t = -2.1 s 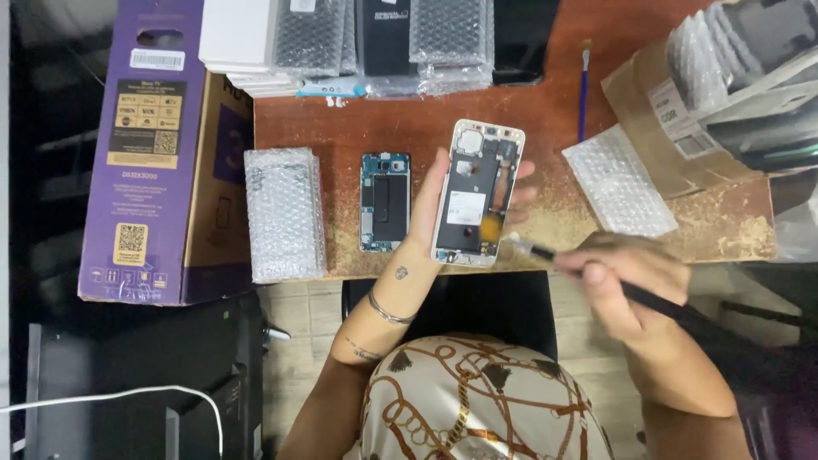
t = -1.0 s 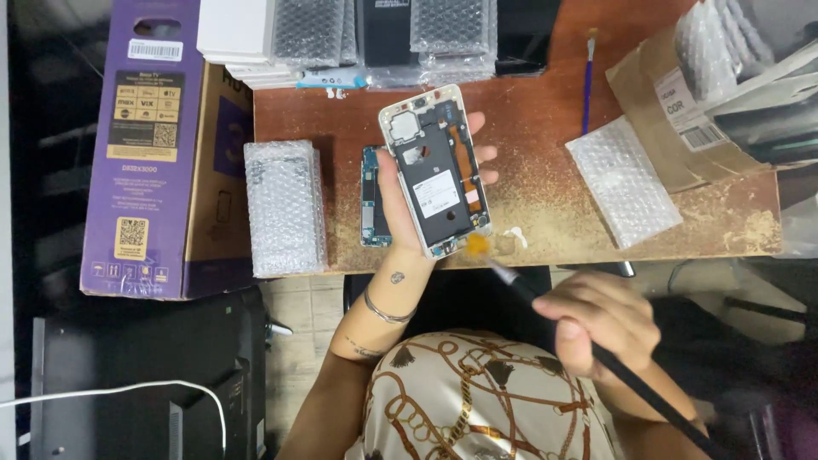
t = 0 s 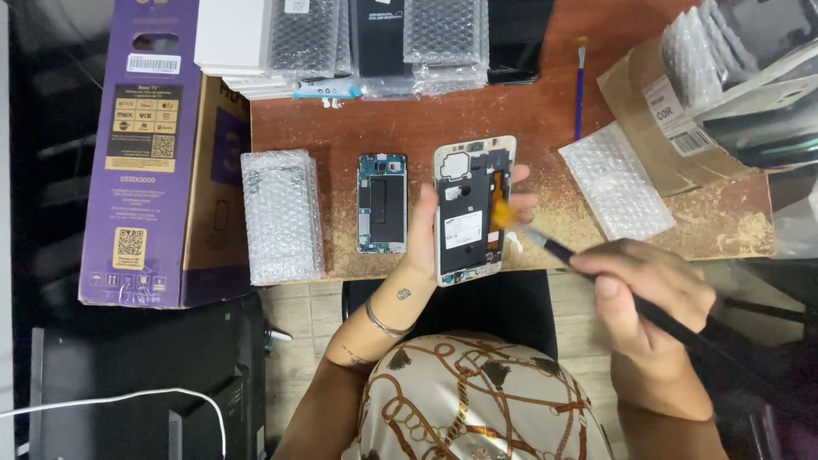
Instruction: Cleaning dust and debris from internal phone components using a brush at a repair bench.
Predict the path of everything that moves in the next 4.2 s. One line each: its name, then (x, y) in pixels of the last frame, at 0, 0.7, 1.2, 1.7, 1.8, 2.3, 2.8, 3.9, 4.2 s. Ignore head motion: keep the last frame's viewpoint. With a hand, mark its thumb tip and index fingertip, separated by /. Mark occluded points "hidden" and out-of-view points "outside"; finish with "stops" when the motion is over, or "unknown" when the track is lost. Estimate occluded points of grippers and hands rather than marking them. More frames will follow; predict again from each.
long black brush with yellow bristles: (633, 300) (639, 279) (608, 296) (656, 275) (640, 281) (655, 308) (539, 187) stops
silver-edged phone frame with black plate: (472, 211) (487, 227) (489, 233) (488, 233) (495, 238) (452, 213) (308, 251) (346, 272) (359, 285)
left hand: (425, 186)/(517, 166) (446, 200)/(529, 188) (458, 207)/(525, 186) (457, 206)/(530, 188) (463, 212)/(538, 201) (408, 190)/(487, 161) (246, 243)/(312, 199) (306, 257)/(371, 236) (323, 266)/(376, 247)
right hand: (601, 275)/(578, 265) (639, 268)/(607, 244) (590, 283)/(568, 258) (655, 255)/(614, 236) (642, 280)/(603, 253) (642, 280)/(608, 298) (539, 193)/(570, 180) (427, 311)/(434, 303) (435, 291)/(426, 304)

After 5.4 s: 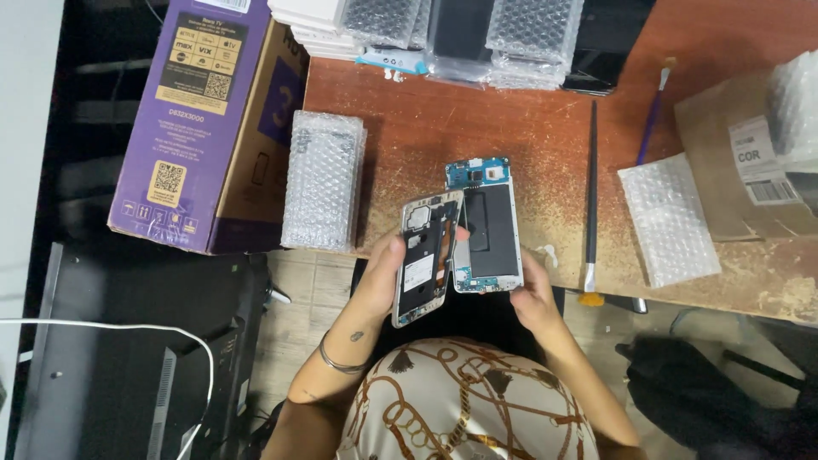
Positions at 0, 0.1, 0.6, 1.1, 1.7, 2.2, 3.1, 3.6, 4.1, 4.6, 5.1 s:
silver-edged phone frame with black plate: (427, 257) (431, 254) (449, 254) (484, 205) (512, 209) (523, 214) (512, 242) (524, 251) (524, 263) stops
black Samsung phone body with blue circuit board: (484, 226) (492, 224) (509, 223) (523, 227) (545, 230) (539, 231) (528, 233) (541, 244) (534, 256) (528, 262) (525, 266)
left hand: (407, 230)/(445, 219) (412, 236)/(450, 211) (442, 236)/(474, 213) (503, 222)/(477, 177) (544, 247)/(507, 173) (541, 270)/(515, 176) (483, 239)/(477, 231) (494, 247)/(495, 238) (494, 254)/(496, 243) (505, 264)/(513, 249) (521, 271)/(528, 255)
right hand: (514, 298)/(494, 243) (509, 307)/(502, 228) (542, 203)/(490, 189) (561, 222)/(510, 188) (506, 249)/(497, 224) (528, 250)/(522, 201) (532, 238)/(542, 218) (547, 256)/(552, 242) (551, 274)/(563, 255) (547, 277)/(563, 261) (540, 268)/(560, 257)

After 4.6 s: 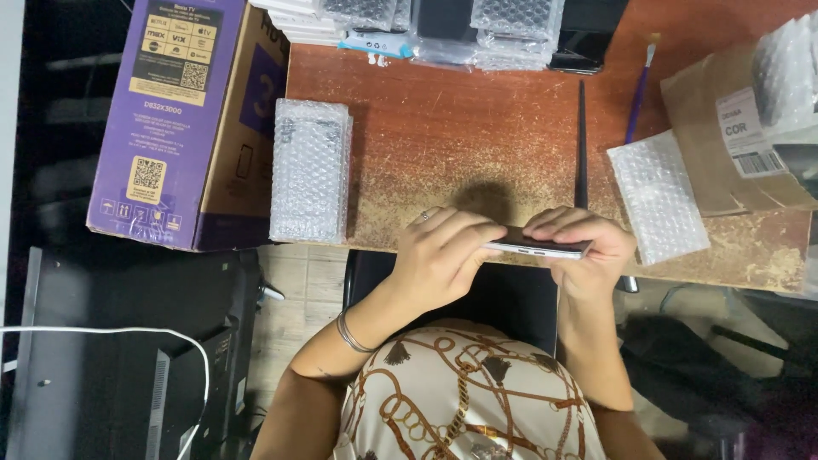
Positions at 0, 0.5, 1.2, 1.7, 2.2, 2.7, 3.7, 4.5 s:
silver-edged phone frame with black plate: (521, 249) (522, 249) (491, 219) (511, 247) (513, 253) (510, 257) (525, 270) (522, 290)
black Samsung phone body with blue circuit board: (521, 241) (522, 245) (495, 212) (514, 218) (515, 233) (511, 239) (521, 242) (518, 257)
left hand: (498, 247)/(505, 232) (514, 254)/(521, 237) (477, 206)/(460, 168) (490, 235)/(486, 248) (484, 228)/(475, 233) (497, 243)/(495, 237) (523, 280)/(520, 260) (521, 289)/(518, 280)
right hand: (540, 260)/(555, 242) (532, 251)/(552, 239) (503, 231)/(514, 237) (536, 223)/(528, 225) (545, 243)/(548, 250) (528, 273)/(533, 260) (535, 283)/(546, 271) (518, 303)/(531, 284)

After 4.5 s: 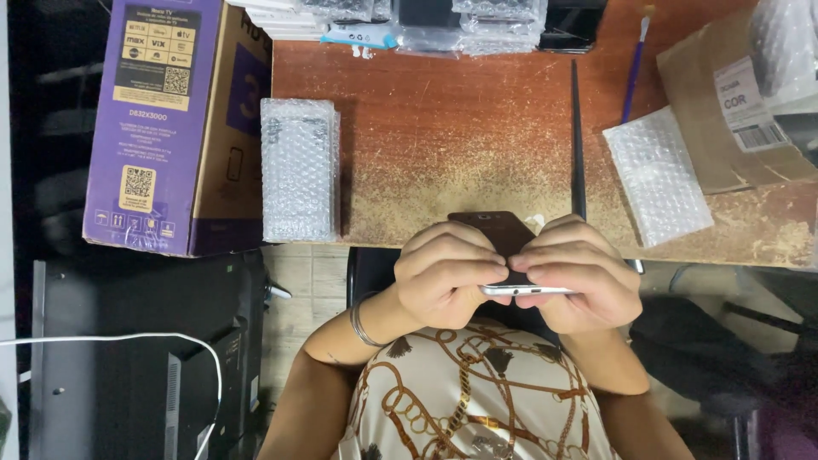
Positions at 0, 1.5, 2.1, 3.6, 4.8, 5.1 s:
silver-edged phone frame with black plate: (511, 281) (517, 255) (503, 270) (520, 304) (514, 221) (500, 248)
black Samsung phone body with blue circuit board: (506, 247) (519, 251) (502, 263) (522, 287) (510, 219) (500, 246)
left hand: (510, 280)/(507, 271) (505, 277)/(517, 235) (486, 312)/(526, 230) (495, 345)/(544, 276) (491, 250)/(509, 203) (463, 247)/(487, 234)
right hand: (507, 295)/(520, 274) (548, 213)/(555, 199) (523, 262)/(535, 238) (550, 309)/(547, 281) (505, 232)/(534, 178) (529, 217)/(539, 191)

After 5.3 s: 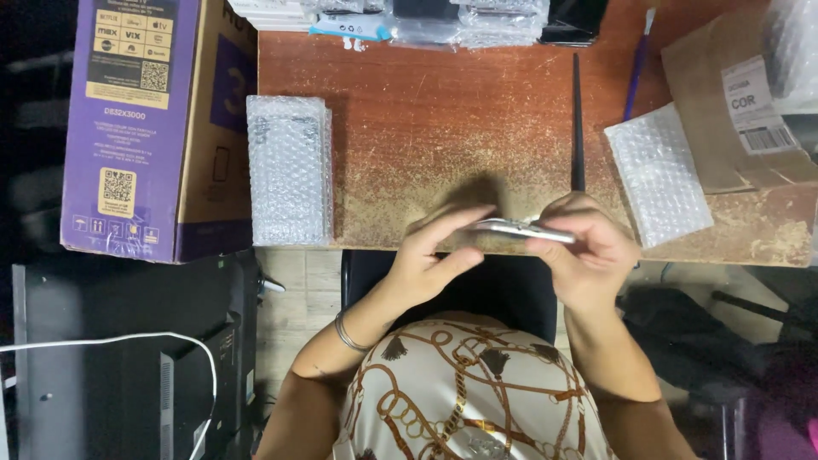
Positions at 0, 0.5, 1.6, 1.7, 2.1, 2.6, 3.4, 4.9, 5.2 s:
silver-edged phone frame with black plate: (511, 233) (517, 277) (525, 312) (523, 316) (530, 321) (493, 215) (530, 245) hidden hidden
black Samsung phone body with blue circuit board: (511, 229) (515, 239) (514, 255) (513, 263) (523, 307) (494, 211) (535, 229) (518, 233) (546, 232)
left hand: (485, 252)/(488, 204) (516, 278)/(506, 268) (518, 308)/(517, 295) (513, 315)/(515, 296) (505, 318)/(515, 297) (440, 198)/(444, 173) (461, 223)/(471, 205) (515, 301)/(521, 298) (521, 308)/(519, 243)
right hand: (517, 240)/(541, 226) (499, 292)/(521, 261) (505, 315)/(519, 301) (506, 317)/(514, 300) (515, 313)/(519, 297) (530, 236)/(541, 231) (583, 265)/(589, 259) (533, 284)/(552, 281) (550, 274)/(554, 270)

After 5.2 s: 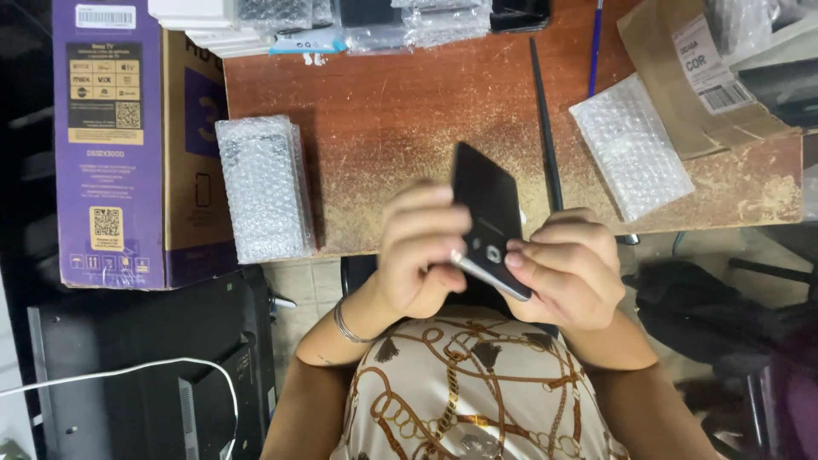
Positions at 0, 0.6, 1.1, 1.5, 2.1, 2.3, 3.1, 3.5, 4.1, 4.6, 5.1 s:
silver-edged phone frame with black plate: hidden hidden hidden hidden hidden hidden hidden (478, 247) (481, 320) (487, 355) (491, 335)
black Samsung phone body with blue circuit board: (488, 220) (437, 214) (473, 192) (466, 188) (465, 202) (459, 207) (458, 175) (475, 192) (466, 262) (462, 288) (483, 295)
left hand: (469, 296)/(459, 233) (445, 214)/(472, 160) (460, 214)/(450, 195) (445, 206)/(442, 200) (433, 194)/(435, 190) (436, 199)/(434, 205) (441, 208)/(446, 234) (447, 209)/(452, 239) (493, 333)/(480, 300) (477, 369)/(486, 333) (475, 350)/(492, 312)
right hand: (500, 261)/(505, 256) (459, 246)/(456, 219) (491, 229)/(491, 218) (485, 228)/(488, 220) (478, 228)/(476, 223) (471, 233)/(463, 222) (523, 184)/(512, 205) (463, 263)/(484, 230) (491, 371)/(497, 284) (512, 372)/(523, 335) (521, 346)/(529, 321)

